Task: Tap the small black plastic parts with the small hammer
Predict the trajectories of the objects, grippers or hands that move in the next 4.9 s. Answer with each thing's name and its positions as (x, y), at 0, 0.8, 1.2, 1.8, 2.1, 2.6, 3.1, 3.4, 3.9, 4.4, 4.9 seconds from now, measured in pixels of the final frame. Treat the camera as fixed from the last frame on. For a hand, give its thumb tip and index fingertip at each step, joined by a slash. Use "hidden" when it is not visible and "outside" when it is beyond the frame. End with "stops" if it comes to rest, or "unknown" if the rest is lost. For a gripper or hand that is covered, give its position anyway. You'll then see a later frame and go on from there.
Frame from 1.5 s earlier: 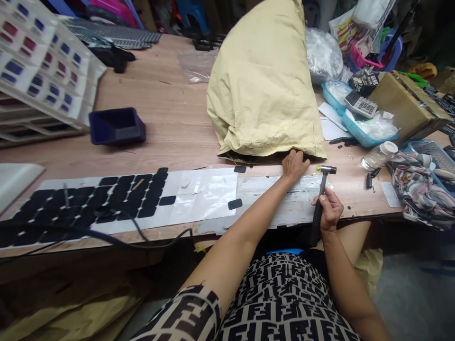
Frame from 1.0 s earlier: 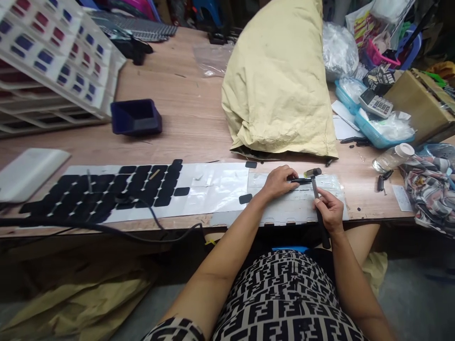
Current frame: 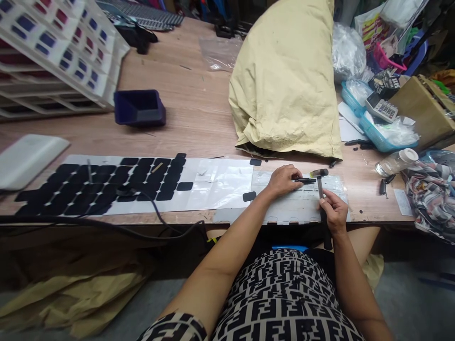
small hammer with black handle: (322, 201) (338, 200) (336, 200) (345, 200) (344, 200) (323, 200) (316, 199) (323, 198) (333, 201) (330, 202) (329, 202)
small black plastic part: (304, 180) (308, 240) hidden hidden hidden hidden hidden hidden hidden hidden hidden
small black plastic part: hidden hidden hidden (329, 163) (320, 174) (303, 181) (302, 180) (304, 180) (322, 252) hidden hidden
left hand: (301, 183)/(301, 179) (313, 250)/(310, 243) (306, 233)/(301, 227) (334, 166)/(327, 163) (317, 176)/(316, 175) (300, 183)/(300, 179) (301, 183)/(300, 179) (300, 183)/(300, 179) (314, 254)/(313, 247) (297, 239)/(296, 232) (288, 166)/(290, 168)
right hand: (321, 199)/(319, 189) (340, 198)/(335, 186) (338, 198)/(333, 186) (341, 199)/(344, 188) (341, 200)/(344, 188) (322, 205)/(321, 190) (313, 203)/(312, 189) (320, 201)/(320, 188) (331, 203)/(331, 189) (327, 204)/(328, 190) (327, 204)/(328, 190)

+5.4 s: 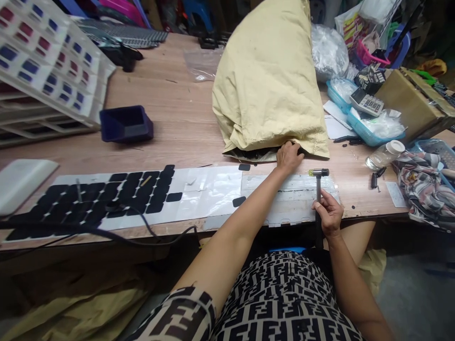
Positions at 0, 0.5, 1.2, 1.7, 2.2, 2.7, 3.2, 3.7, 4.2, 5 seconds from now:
small hammer with black handle: (318, 199) (317, 200) (303, 200) (312, 199) (322, 200) (320, 199) (320, 200) (318, 200) (315, 200) (302, 199)
small black plastic part: hidden (293, 178) (287, 180) (293, 181) (308, 248) hidden hidden hidden hidden hidden
small black plastic part: hidden hidden hidden hidden hidden hidden hidden (257, 158) (288, 181) (285, 181)
left hand: (301, 154)/(300, 152) (290, 181)/(288, 177) (289, 185)/(288, 180) (289, 185)/(288, 180) (301, 252)/(298, 248) (295, 246)/(295, 237) (261, 159)/(258, 157) (259, 163)/(256, 162) (285, 186)/(283, 183) (288, 184)/(287, 181)
right hand: (315, 202)/(316, 188) (315, 202)/(315, 188) (301, 203)/(298, 190) (310, 199)/(308, 187) (321, 199)/(320, 188) (320, 200)/(319, 188) (318, 200)/(317, 188) (317, 201)/(316, 188) (313, 202)/(313, 189) (301, 202)/(297, 190)

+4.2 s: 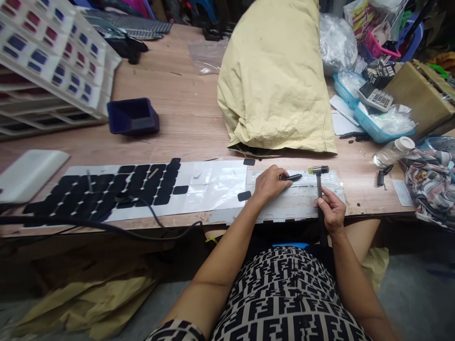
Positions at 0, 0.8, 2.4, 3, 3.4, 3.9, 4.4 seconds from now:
small hammer with black handle: (320, 197) (306, 196) (330, 194) (330, 193) stops
right hand: (318, 199)/(318, 185) (305, 198)/(302, 186) (330, 191)/(329, 181) (329, 191)/(328, 181) stops

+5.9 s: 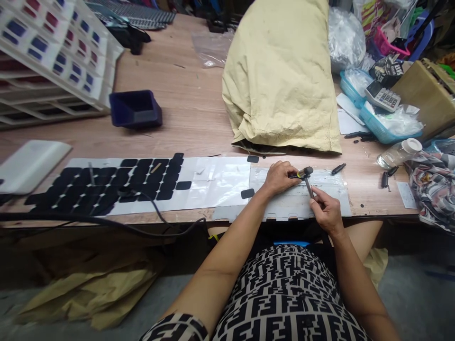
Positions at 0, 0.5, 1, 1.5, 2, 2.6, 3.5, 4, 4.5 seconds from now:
small hammer with black handle: (312, 196) (318, 196) (338, 195) (337, 196) (335, 195) (327, 195) (317, 195) (338, 193) (333, 194)
small black plastic part: (296, 175) (298, 176) (314, 206) hidden hidden hidden hidden hidden hidden
small black plastic part: hidden (310, 159) (310, 159) (310, 159) (310, 159) (302, 175) (299, 176) (316, 234) hidden
left hand: (300, 180)/(300, 175) (300, 180)/(300, 176) (312, 211)/(312, 209) (301, 235)/(302, 229) (317, 183)/(314, 181) (297, 178)/(297, 174) (298, 179)/(297, 174) (309, 235)/(309, 232) (300, 234)/(295, 228)
right hand: (312, 200)/(309, 187) (318, 198)/(315, 186) (339, 194)/(336, 182) (338, 195)/(335, 183) (336, 195)/(333, 183) (326, 197)/(324, 184) (316, 198)/(314, 185) (339, 193)/(336, 181) (333, 194)/(332, 182)

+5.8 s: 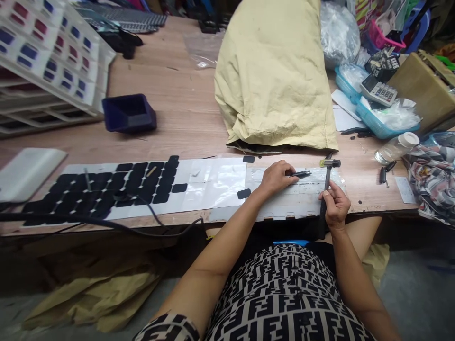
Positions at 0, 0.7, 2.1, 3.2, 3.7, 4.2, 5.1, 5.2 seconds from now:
small hammer with black handle: (326, 190) (307, 193) (329, 194) (324, 193) (311, 192) (311, 192) (331, 192) (331, 192)
small black plastic part: (328, 156) (328, 156) (328, 156) (300, 175) (296, 174) (296, 174) (300, 240) hidden
left hand: (296, 178)/(294, 175) (297, 178)/(296, 175) (295, 239)/(298, 227) (293, 178)/(295, 173) (295, 177)/(295, 173) (295, 177)/(295, 173) (298, 239)/(295, 239) (297, 231)/(293, 233)
right hand: (325, 191)/(325, 179) (307, 196)/(304, 184) (328, 197)/(328, 182) (322, 194)/(323, 182) (310, 196)/(308, 183) (312, 194)/(309, 182) (332, 193)/(331, 180) (331, 193)/(330, 180)

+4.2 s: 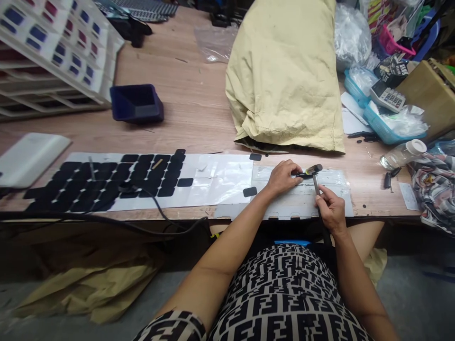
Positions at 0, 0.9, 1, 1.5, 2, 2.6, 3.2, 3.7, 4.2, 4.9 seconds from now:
small hammer with black handle: (318, 194) (337, 195) (338, 196) (336, 196) (332, 197) (331, 196) (318, 195) (316, 194) (334, 195) (333, 197)
small black plastic part: (303, 175) (305, 242) hidden hidden hidden hidden hidden hidden hidden hidden
small black plastic part: hidden hidden hidden hidden hidden (304, 159) (302, 176) (302, 175) (309, 185) hidden
left hand: (301, 178)/(302, 174) (302, 240)/(298, 240) (300, 232)/(295, 234) (306, 247)/(306, 242) (305, 154)/(306, 143) (298, 165)/(298, 162) (298, 180)/(298, 176) (298, 180)/(298, 176) (302, 193)/(301, 188) (295, 230)/(291, 227)
right hand: (318, 196)/(316, 185) (339, 197)/(338, 184) (338, 197)/(337, 184) (335, 198)/(335, 184) (333, 198)/(333, 185) (330, 198)/(331, 185) (317, 198)/(315, 185) (316, 198)/(313, 185) (334, 196)/(333, 184) (333, 198)/(333, 185)

